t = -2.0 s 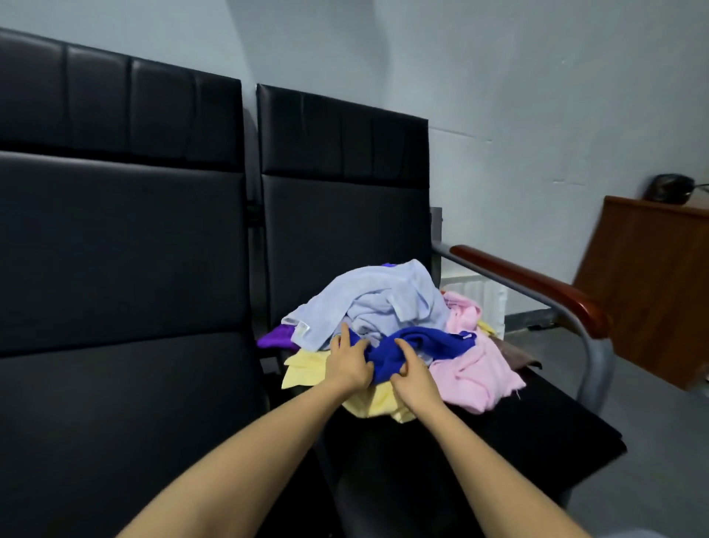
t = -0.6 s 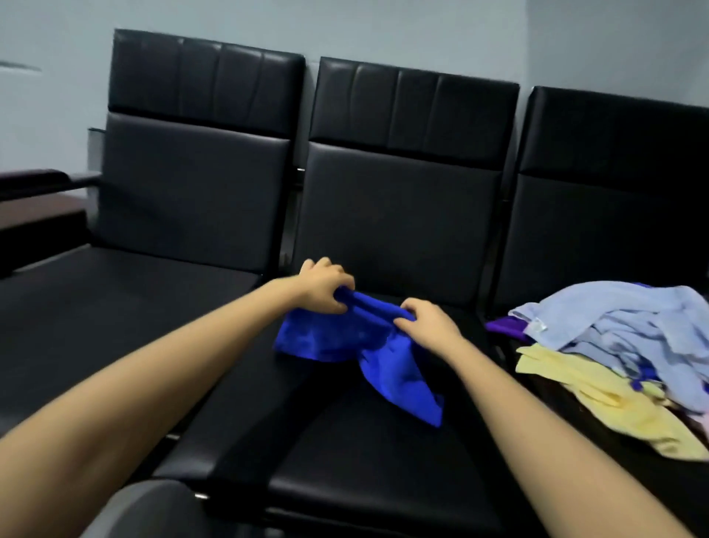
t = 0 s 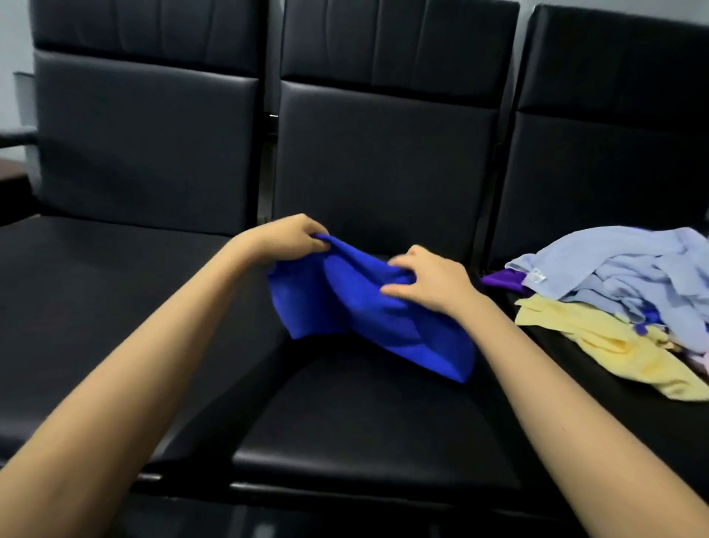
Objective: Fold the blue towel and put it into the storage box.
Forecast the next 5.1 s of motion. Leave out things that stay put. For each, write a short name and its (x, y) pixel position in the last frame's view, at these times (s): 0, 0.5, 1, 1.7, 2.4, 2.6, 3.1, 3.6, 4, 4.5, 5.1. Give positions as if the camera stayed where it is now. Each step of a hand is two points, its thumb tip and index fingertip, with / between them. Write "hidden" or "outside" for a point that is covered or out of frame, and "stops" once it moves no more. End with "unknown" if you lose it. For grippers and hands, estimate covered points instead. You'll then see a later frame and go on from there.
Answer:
royal blue towel: (366, 305) (369, 287) (370, 312) (376, 276) (371, 302) (359, 296) (356, 298) (391, 327) (395, 326) (382, 262) (379, 295)
left hand: (330, 249)/(329, 260) (318, 260)/(317, 262) (296, 328)/(303, 317) (303, 289)/(306, 286) (296, 270)/(299, 272) (284, 265)/(283, 269) (351, 292)/(350, 276) (345, 278)/(340, 279) (361, 298)/(354, 298) (346, 220)/(345, 225) (336, 296)/(335, 301)
right hand: (388, 288)/(387, 269) (420, 238)/(410, 244) (433, 298)/(428, 303) (444, 293)/(435, 291) (429, 266)/(433, 275) (414, 254)/(413, 261) (406, 241)/(402, 239) (428, 300)/(428, 299) (426, 304)/(435, 304) (428, 228)/(430, 228) (424, 308)/(421, 302)

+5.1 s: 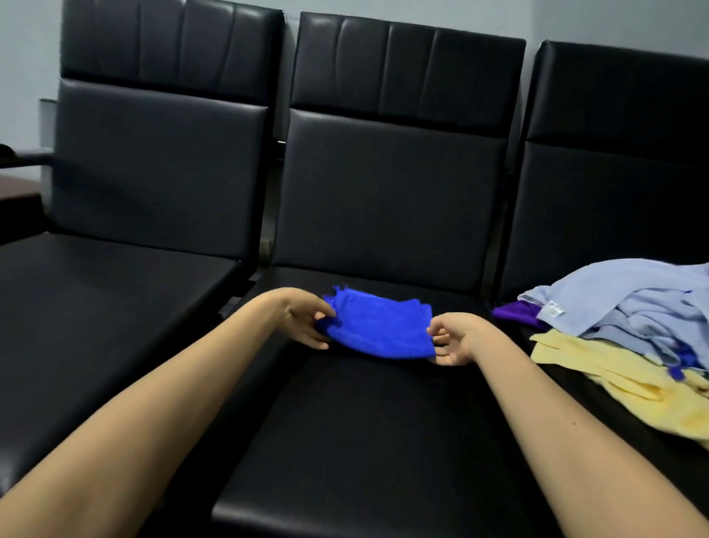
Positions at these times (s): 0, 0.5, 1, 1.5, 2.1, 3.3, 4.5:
royal blue towel: (379, 324) (376, 333) (387, 330) (425, 353) (707, 479) outside hidden
left hand: (334, 324)/(332, 329) (337, 314)/(325, 321) (356, 315)/(328, 309) (397, 322)/(401, 328) (628, 415)/(652, 428) outside (696, 350)/(684, 336)
right hand: (429, 340)/(426, 333) (412, 333)/(422, 336) (415, 327)/(429, 330) (459, 340)/(457, 333) outside outside outside

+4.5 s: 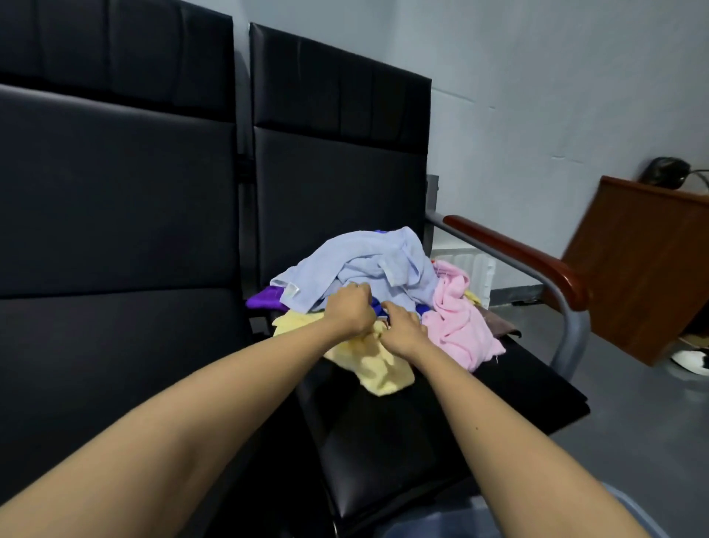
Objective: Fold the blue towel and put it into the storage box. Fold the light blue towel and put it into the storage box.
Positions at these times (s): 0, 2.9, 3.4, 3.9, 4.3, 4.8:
light blue towel: (349, 261) hidden (59, 329) (50, 337) (28, 364) (56, 386)

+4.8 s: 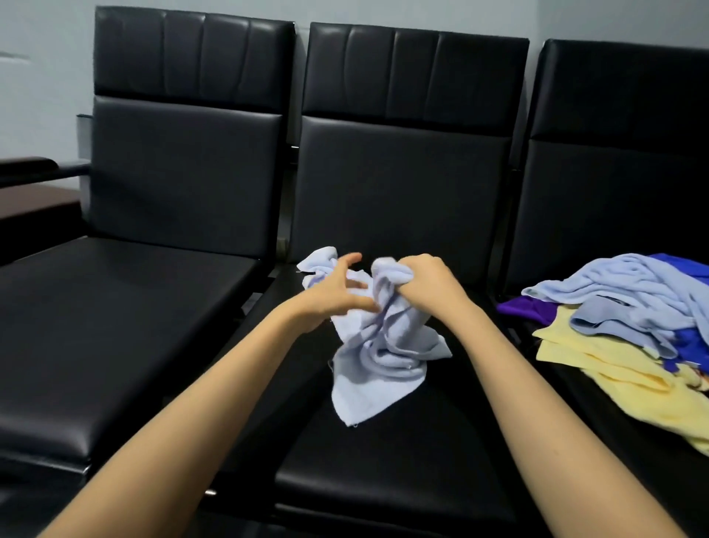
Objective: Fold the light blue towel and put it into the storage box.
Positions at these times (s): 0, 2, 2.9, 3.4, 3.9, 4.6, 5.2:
light blue towel: (377, 338) (377, 347) (378, 373) (395, 147) (414, 265) (394, 376) (382, 360)
left hand: (387, 315)/(373, 273) (352, 372)/(342, 359) (309, 354)/(315, 354) (344, 63)/(347, 59) (345, 263)/(349, 260) (330, 287)/(328, 289) (361, 280)/(359, 261)
right hand: (397, 272)/(399, 283) (449, 397)/(461, 388) (467, 353)/(469, 352) (519, 92)/(508, 77) (535, 291)/(516, 288) (471, 291)/(462, 285) (419, 283)/(426, 257)

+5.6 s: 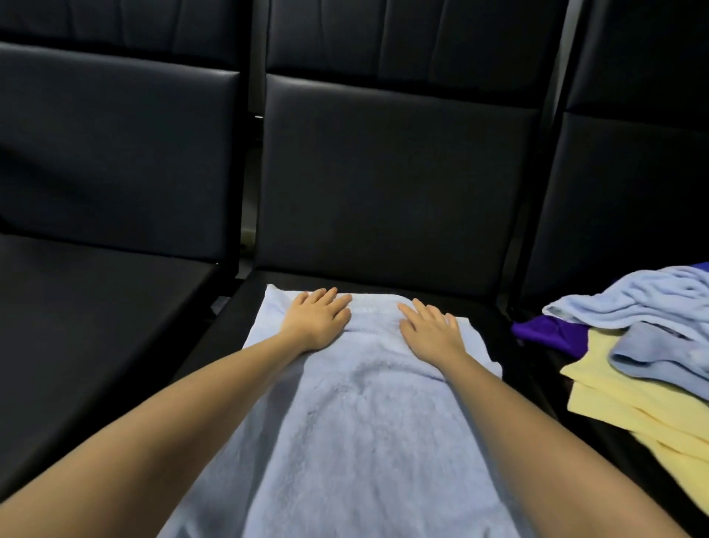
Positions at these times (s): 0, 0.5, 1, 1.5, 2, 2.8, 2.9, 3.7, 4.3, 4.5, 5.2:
light blue towel: (360, 422) (355, 490) (361, 495) (355, 472) (361, 481) (368, 497) (367, 505) (396, 333) (402, 381) (385, 515) (382, 399)
left hand: (344, 310)/(349, 292) (330, 362)/(330, 350) (317, 343)/(315, 342) (304, 338)/(314, 331) (313, 334)/(301, 326) (271, 346)/(263, 359) (282, 362)/(281, 369) (308, 175)/(303, 171) (242, 345)/(246, 353) (222, 448)/(224, 457) (398, 401)/(399, 367)
right hand: (407, 320)/(401, 303) (437, 364)/(431, 358) (430, 344)/(427, 346) (420, 360)/(400, 352) (428, 345)/(453, 347) (477, 375)/(490, 381) (499, 378)/(496, 390) (526, 192)/(498, 195) (584, 392)/(572, 388) (565, 471)/(555, 473) (466, 381)/(448, 354)

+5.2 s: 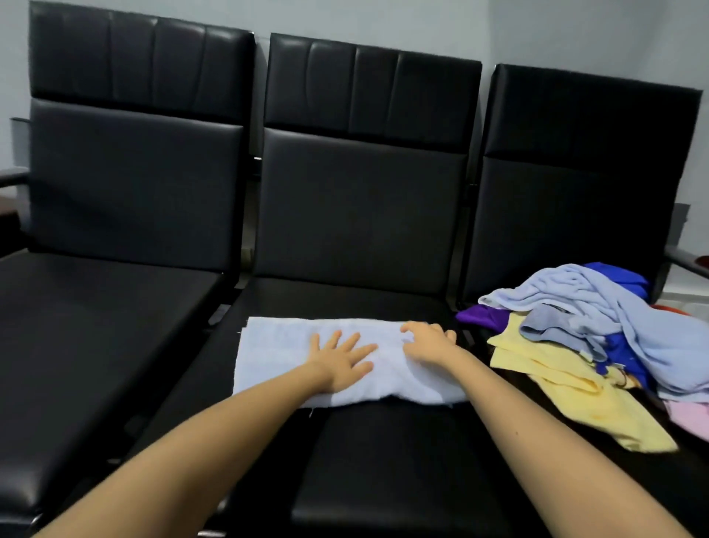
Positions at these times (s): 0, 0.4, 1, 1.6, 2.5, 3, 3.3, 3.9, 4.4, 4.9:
light blue towel: (354, 362) (358, 391) (353, 371) (352, 353) (371, 355) (450, 363) (645, 483) outside outside outside
left hand: (366, 360)/(367, 340) (333, 351)/(321, 346) (314, 315)/(311, 312) (289, 363)/(298, 362) (347, 332)/(343, 338) (419, 335)/(418, 315) (579, 414)/(589, 409) outside outside (696, 480)/(706, 477)
right hand: (412, 344)/(401, 329) (408, 356)/(410, 358) (416, 319)/(413, 317) (417, 376)/(418, 383) (397, 336)/(397, 348) (488, 339)/(479, 351) (657, 437)/(645, 446) outside outside outside

